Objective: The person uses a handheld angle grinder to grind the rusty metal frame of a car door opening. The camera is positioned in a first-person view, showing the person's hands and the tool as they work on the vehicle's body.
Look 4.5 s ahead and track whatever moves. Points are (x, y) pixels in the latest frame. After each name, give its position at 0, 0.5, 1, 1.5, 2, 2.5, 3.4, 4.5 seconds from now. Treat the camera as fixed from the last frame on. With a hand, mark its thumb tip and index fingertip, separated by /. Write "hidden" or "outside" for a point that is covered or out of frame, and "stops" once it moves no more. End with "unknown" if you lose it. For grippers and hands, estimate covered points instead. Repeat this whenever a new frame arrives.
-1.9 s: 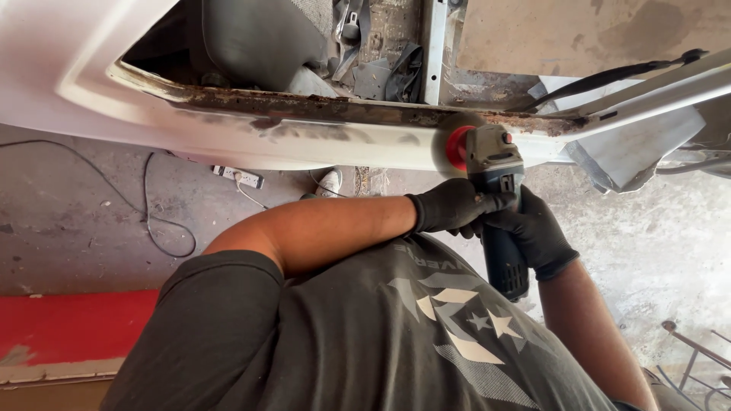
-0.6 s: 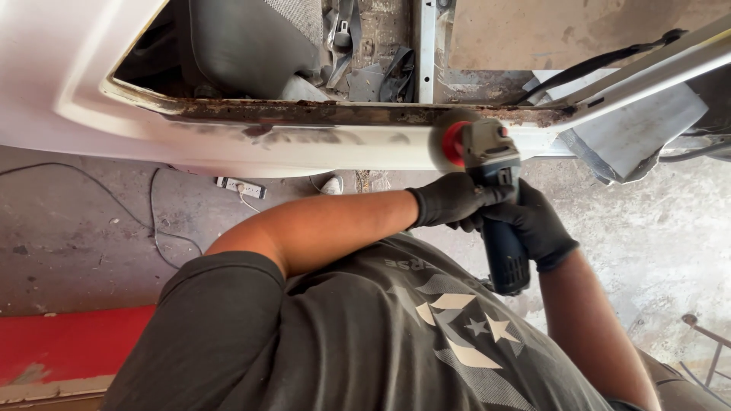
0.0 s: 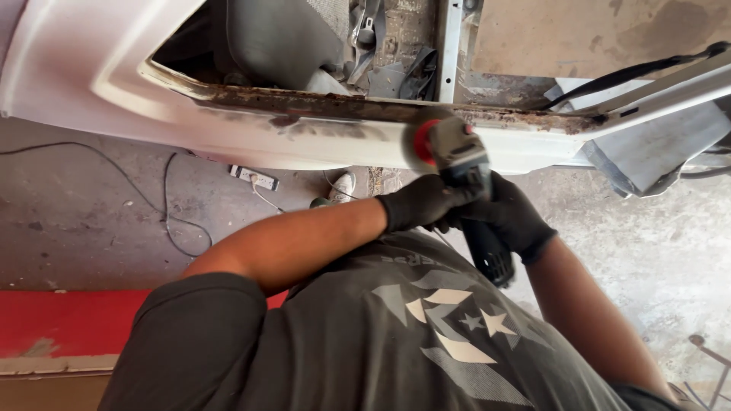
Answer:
blue angle grinder with red disc pad: (469, 188) (479, 194) (528, 201) (442, 188) (512, 221) (587, 291) (459, 226) (442, 196)
left hand: (472, 198)/(464, 211) (481, 196)/(472, 213) (538, 199)/(524, 206) (435, 195)/(440, 207) (524, 242)/(503, 244) (562, 338)/(543, 288) (469, 231)/(447, 252) (425, 215)/(449, 206)
right hand: (446, 220)/(454, 182) (454, 215)/(461, 188) (502, 217)/(508, 197) (431, 207)/(437, 185) (475, 251)/(495, 216) (550, 312)/(561, 299) (431, 245)/(446, 228) (437, 215)/(444, 193)

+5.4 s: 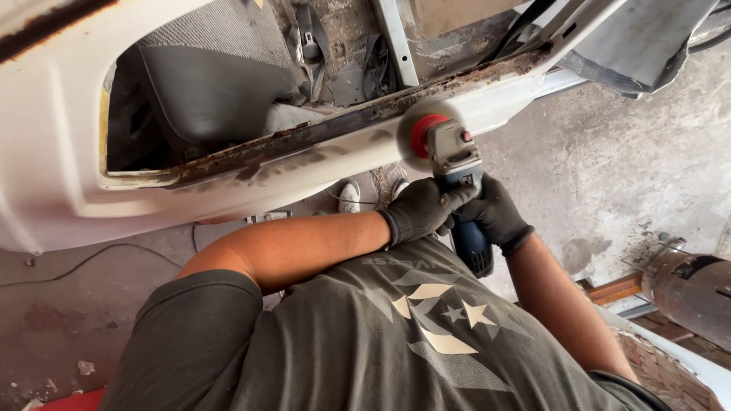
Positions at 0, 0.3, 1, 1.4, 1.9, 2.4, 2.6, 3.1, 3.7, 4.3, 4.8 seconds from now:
blue angle grinder with red disc pad: (460, 185) (425, 187) (425, 192) (436, 185) (446, 178) (425, 184) (416, 186) (433, 183) (478, 178) (449, 175) (514, 184)
left hand: (469, 191)/(455, 210) (447, 196)/(424, 210) (436, 197)/(420, 229) (447, 191)/(433, 221) (459, 185)/(442, 215) (435, 192)/(417, 226) (431, 198)/(419, 217) (446, 195)/(432, 219) (488, 179)/(475, 198) (460, 186)/(451, 203) (511, 213)/(490, 199)
right hand: (439, 217)/(441, 186) (416, 216)/(412, 183) (420, 218)/(416, 184) (430, 211)/(428, 177) (434, 203)/(435, 173) (417, 211)/(414, 175) (409, 214)/(408, 179) (416, 217)/(420, 181) (453, 204)/(463, 173) (437, 209)/(443, 174) (486, 203)/(496, 182)

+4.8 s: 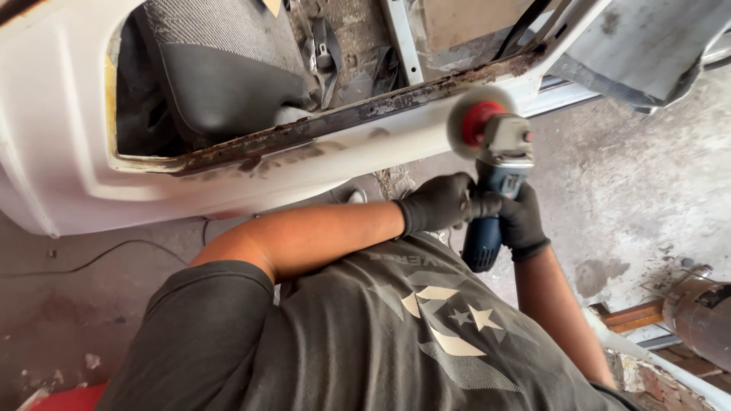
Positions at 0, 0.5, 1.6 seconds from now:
blue angle grinder with red disc pad: (498, 183) (561, 203) (505, 290)
left hand: (491, 209)/(474, 197) (444, 289)/(456, 274) (468, 348)/(495, 326)
right hand: (472, 202)/(483, 182) (518, 215)/(541, 194) (469, 329)/(475, 282)

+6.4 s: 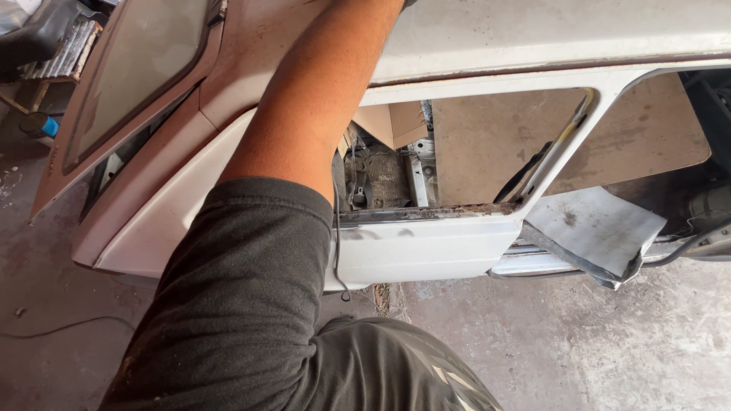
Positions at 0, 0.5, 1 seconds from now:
blue angle grinder with red disc pad: hidden (387, 8) (335, 45)

